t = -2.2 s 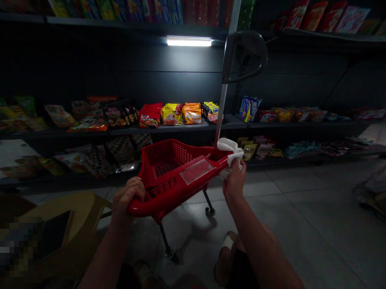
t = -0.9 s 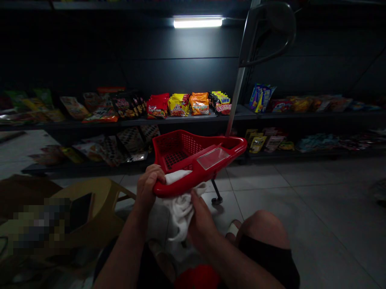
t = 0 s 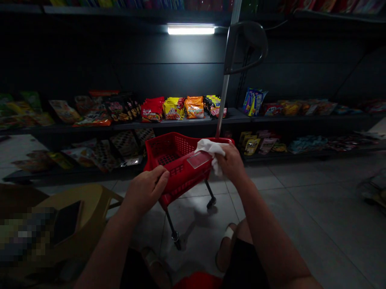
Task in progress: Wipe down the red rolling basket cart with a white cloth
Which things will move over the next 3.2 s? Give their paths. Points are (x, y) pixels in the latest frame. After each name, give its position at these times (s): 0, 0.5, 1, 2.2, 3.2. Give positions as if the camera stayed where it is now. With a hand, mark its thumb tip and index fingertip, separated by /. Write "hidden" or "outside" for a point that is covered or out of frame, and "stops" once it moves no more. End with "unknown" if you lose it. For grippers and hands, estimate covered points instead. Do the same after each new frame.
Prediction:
red rolling basket cart: (182, 165) (174, 165) (179, 166) (185, 167) (213, 153)
white cloth: (211, 151) (189, 161) (214, 158) (220, 176) (190, 192)
left hand: (168, 174)/(164, 182) (160, 174)/(156, 180) (147, 179)/(143, 187) (170, 168)/(176, 172) (219, 172)/(224, 163)
right hand: (214, 155)/(209, 149) (194, 168)/(188, 157) (215, 155)/(213, 153) (221, 182)/(218, 175) (187, 200)/(185, 190)

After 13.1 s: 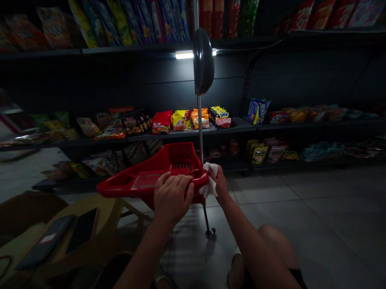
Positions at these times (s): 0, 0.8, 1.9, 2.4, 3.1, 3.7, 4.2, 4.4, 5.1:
red rolling basket cart: (169, 173) (163, 175) (164, 177) (168, 170) (171, 167) (176, 168) (179, 167) (179, 168) (176, 170)
white cloth: (210, 178) (194, 154) (181, 124) (168, 94) (181, 185) (193, 193) (197, 188) (190, 190) (194, 181)
left hand: (190, 185)/(192, 180) (176, 184)/(178, 184) (178, 193)/(181, 200) (180, 193)/(184, 199) (178, 200)/(178, 202) (165, 190)/(169, 195) (169, 176)/(170, 173) (163, 174)/(164, 175) (153, 175)/(155, 175)
right hand: (209, 170)/(208, 168) (199, 140)/(204, 126) unknown

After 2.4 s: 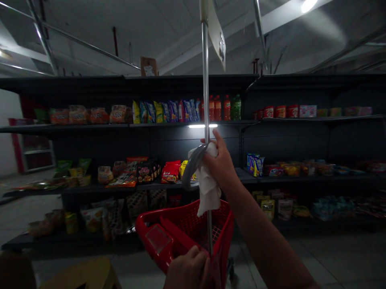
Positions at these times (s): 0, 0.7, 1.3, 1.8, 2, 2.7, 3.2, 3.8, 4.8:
red rolling basket cart: (190, 231) (192, 227) (196, 229) (199, 228) (198, 229) (195, 231) (195, 233) (193, 238) (194, 250)
white cloth: (207, 186) (205, 248) (210, 260) (212, 254) (206, 256) (209, 245) (210, 249) (218, 256) (223, 254)
left hand: (202, 258)/(204, 266) (200, 268)/(199, 270) (189, 254)/(190, 261) (192, 238)/(190, 235) (186, 235)/(185, 236) (177, 235)/(175, 236) (171, 237)/(172, 238) (163, 242)/(164, 242) (163, 245)/(159, 229)
right hand: (199, 158)/(212, 134) (201, 239)/(202, 230) (209, 252)/(207, 242) (211, 252)/(208, 238) (199, 267)/(197, 248) (189, 251)/(187, 246) (185, 252)/(181, 245) (194, 252)/(191, 250) (198, 256)/(193, 251)

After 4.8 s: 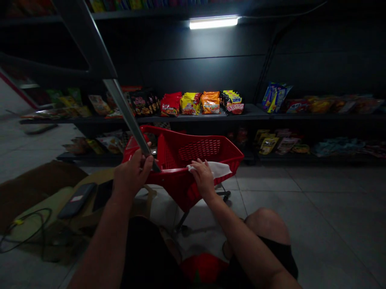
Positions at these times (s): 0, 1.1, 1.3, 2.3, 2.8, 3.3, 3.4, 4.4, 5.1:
red rolling basket cart: (187, 165) (190, 159) (189, 159) (190, 160) (194, 160) (192, 160) (190, 161) (193, 161) (198, 158)
white cloth: (217, 169) (203, 185) (199, 174) (194, 194) (194, 214) (183, 207) (188, 200) (215, 166) (218, 178)
left hand: (151, 158)/(147, 146) (183, 168)/(185, 167) (184, 168)/(186, 167) (192, 168)/(196, 160) (194, 168)/(198, 162) (191, 170)/(195, 164) (190, 171)/(194, 163) (193, 167)/(189, 166) (198, 164)/(189, 167)
right hand: (192, 169)/(188, 166) (187, 185)/(187, 174) (203, 172)/(208, 166) (180, 204)/(177, 199) (204, 195)/(205, 194) (196, 189)/(196, 188) (199, 182)/(202, 180) (203, 171)/(196, 163) (221, 170)/(223, 165)

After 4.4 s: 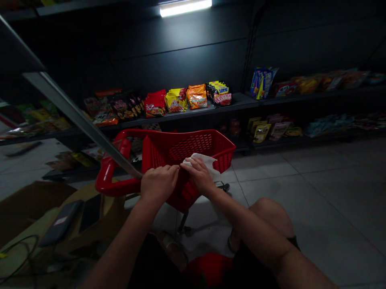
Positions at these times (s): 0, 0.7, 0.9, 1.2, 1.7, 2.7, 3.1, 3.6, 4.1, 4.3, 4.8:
red rolling basket cart: (178, 162) (185, 157) (187, 157) (186, 157) (187, 157) (188, 157) (186, 157) (185, 155) (185, 152) stops
white cloth: (205, 164) (212, 175) (212, 178) (208, 178) (211, 177) (218, 172) (212, 168) (201, 161) (186, 177) (201, 157) (195, 168)
left hand: (178, 169)/(176, 169) (185, 164)/(177, 169) (185, 164)/(177, 169) (187, 163)/(178, 168) (188, 162)/(180, 166) (188, 163)/(181, 168) (187, 163)/(179, 168) (197, 165)/(191, 158) (186, 156)/(188, 165) (187, 151)/(187, 151) (195, 167)/(192, 166)
right hand: (192, 171)/(184, 164) (213, 167)/(216, 161) (212, 168)/(212, 162) (208, 170)/(208, 164) (212, 167)/(214, 163) (222, 164)/(225, 160) unknown

